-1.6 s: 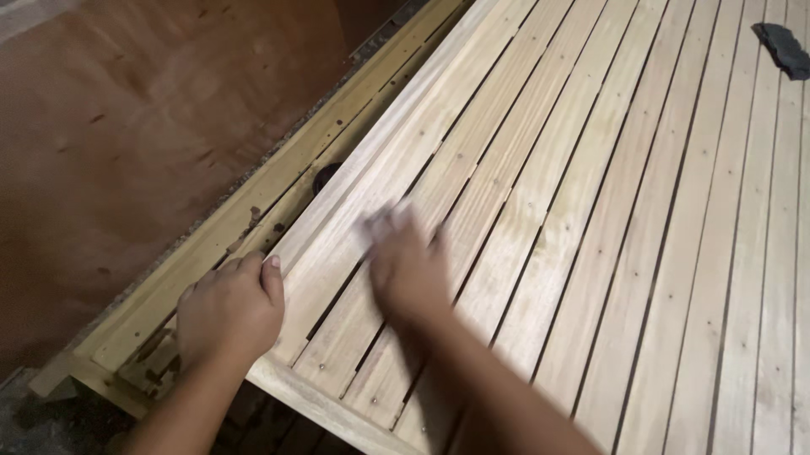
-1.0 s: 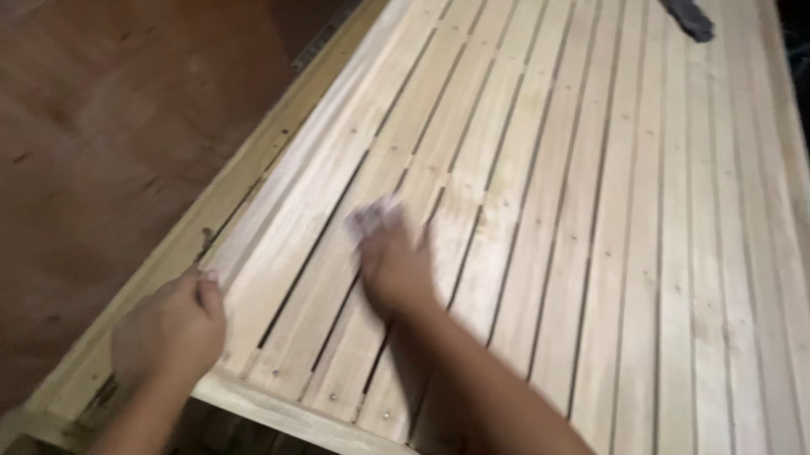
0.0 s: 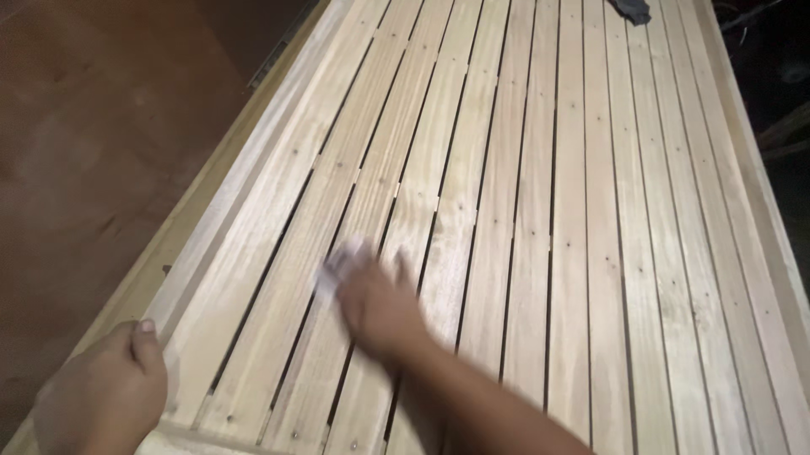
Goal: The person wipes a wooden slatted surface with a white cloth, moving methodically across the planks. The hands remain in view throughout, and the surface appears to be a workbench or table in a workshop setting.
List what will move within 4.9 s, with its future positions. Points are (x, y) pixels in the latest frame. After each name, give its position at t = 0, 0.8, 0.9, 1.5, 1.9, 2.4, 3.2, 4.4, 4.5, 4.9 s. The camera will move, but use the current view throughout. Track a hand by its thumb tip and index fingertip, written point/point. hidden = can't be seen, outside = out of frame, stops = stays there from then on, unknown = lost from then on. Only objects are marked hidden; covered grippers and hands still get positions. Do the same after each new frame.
white cloth-like sheet with dark print: (344, 269) (403, 196) (401, 199) (301, 257) (295, 300) (323, 178) (235, 351) (255, 316) (254, 321) (327, 184)
left hand: (137, 328)/(138, 344) (131, 334)/(128, 345) (137, 326)/(136, 337) (174, 324)/(173, 332) (230, 279)/(237, 266) (243, 260)/(245, 249) (237, 246)/(243, 240) (236, 246)/(240, 239) (237, 248)/(240, 242) (240, 252)/(242, 243)
right hand: (341, 288)/(326, 258) (388, 220)/(398, 184) (386, 218)/(398, 183) (295, 280)/(290, 241) (274, 328)/(279, 283) (298, 191)/(314, 161) (219, 390)/(224, 335) (227, 373)/(246, 319) (225, 387)/(221, 335) (300, 199)/(318, 163)

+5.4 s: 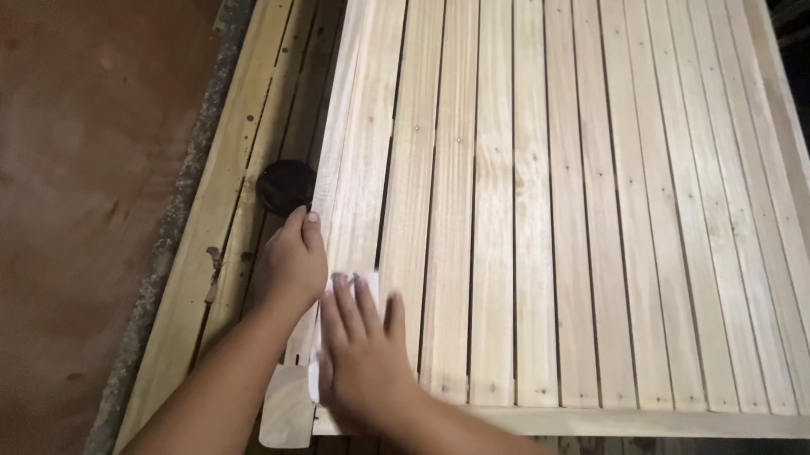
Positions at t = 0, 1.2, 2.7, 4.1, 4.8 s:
white cloth-like sheet with dark print: (351, 307) (394, 326) (400, 311) (438, 144) (437, 322)
left hand: (311, 216)/(304, 208) (317, 212)/(306, 205) (326, 190)/(312, 204) (318, 202)/(302, 212) (320, 193)/(302, 208)
right hand: (324, 352)/(333, 291) (373, 356)/(389, 294) (392, 313)/(399, 265) (435, 134)/(451, 100) (424, 315)/(435, 266)

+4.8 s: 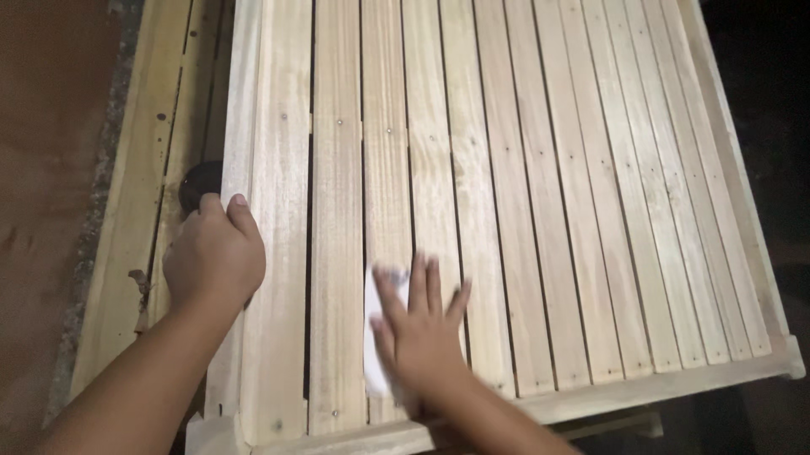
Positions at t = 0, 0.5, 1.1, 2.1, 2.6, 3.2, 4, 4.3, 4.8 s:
white cloth-like sheet with dark print: (389, 322) (373, 109) (381, 263) (433, 284) (443, 122) (465, 266) (335, 261) (308, 237) (337, 227)
left hand: (239, 201)/(223, 219) (236, 213)/(221, 230) (239, 201)/(223, 219) (238, 200)/(222, 217) (236, 208)/(223, 228) (228, 211)/(215, 231) (240, 193)/(224, 184) (150, 268)/(141, 241) (156, 310)/(164, 248)
right hand: (374, 316)/(381, 264) (370, 99)/(381, 62) (378, 256)/(388, 210) (432, 281)/(446, 238) (446, 116)/(450, 86) (465, 260)/(473, 222) (328, 269)/(326, 224) (301, 239)/(310, 194) (324, 231)/(336, 190)

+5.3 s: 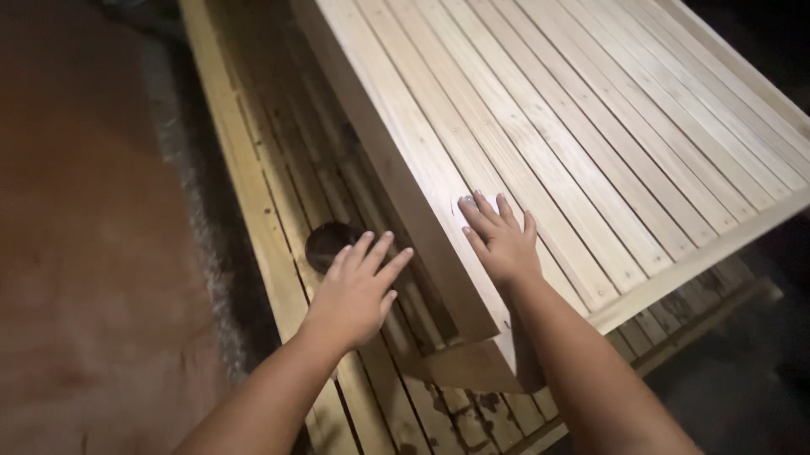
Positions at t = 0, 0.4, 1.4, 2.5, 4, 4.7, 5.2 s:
white cloth-like sheet with dark print: (477, 219) (475, 224) (475, 241) (438, 178) (444, 165) (541, 137) (376, 37)
left hand: (394, 292)/(406, 246) (462, 239)/(459, 199) (443, 199)/(455, 170) (454, 180)/(489, 156) (435, 189)/(474, 177) (554, 154)/(573, 134) (389, 60)/(401, 47)
right hand: (465, 232)/(463, 203) (467, 238)/(468, 206) (471, 257)/(492, 212) (533, 211)/(552, 206) (538, 194)/(573, 204) (535, 194)/(571, 204) (543, 196)/(578, 204)

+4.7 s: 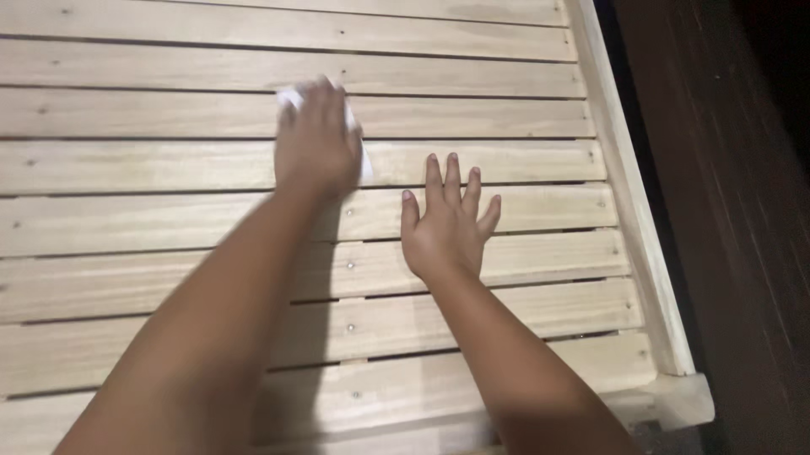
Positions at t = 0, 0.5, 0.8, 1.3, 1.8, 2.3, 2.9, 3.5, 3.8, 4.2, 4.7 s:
white cloth-like sheet with dark print: (321, 130) outside (373, 255) (145, 262) outside (426, 306) (49, 337) (61, 252) (230, 211) (78, 206) (257, 212)
left hand: (357, 133)/(337, 88) (58, 300)/(29, 261) (388, 283)/(375, 234) (161, 251)/(130, 215) (22, 332)/(13, 301) (440, 368)/(456, 307) (109, 380)/(111, 297) (86, 253)/(75, 206) (238, 217)/(234, 177) (105, 201)/(86, 162) (262, 221)/(263, 183)
right hand: (408, 196)/(434, 158) (410, 185)/(435, 149) (413, 181)/(437, 145) (413, 185)/(437, 147) (416, 178)/(439, 140) (417, 175)/(441, 138) (417, 175)/(441, 137) (422, 178)/(442, 141) (421, 179)/(441, 143) (421, 185)/(442, 148) (417, 186)/(439, 149)

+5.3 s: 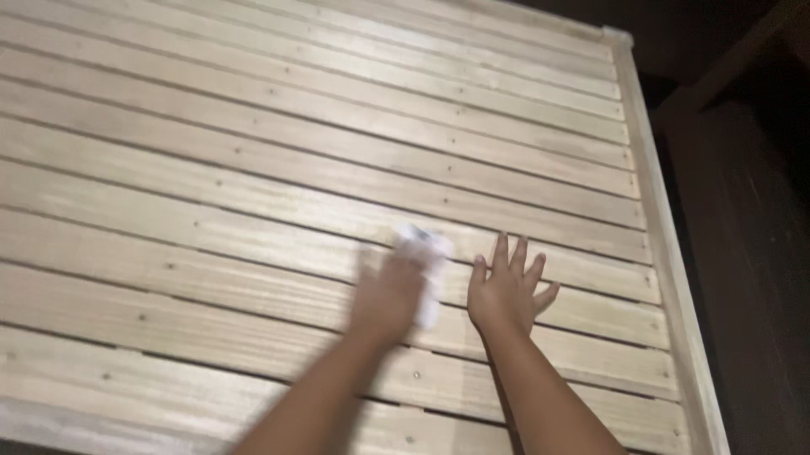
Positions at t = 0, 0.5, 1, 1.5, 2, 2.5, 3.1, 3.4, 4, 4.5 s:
white cloth-like sheet with dark print: (419, 268) (405, 223) (223, 175) (366, 183) (461, 188) (275, 129) (202, 134) (377, 150) (221, 147) (267, 196)
left hand: (415, 279)/(427, 251) (419, 236)/(416, 201) (245, 189)/(231, 157) (371, 188)/(371, 160) (475, 209)/(477, 183) (317, 147)/(294, 117) (230, 156)/(228, 136) (396, 144)/(390, 127) (255, 162)/(251, 138) (271, 205)/(285, 194)

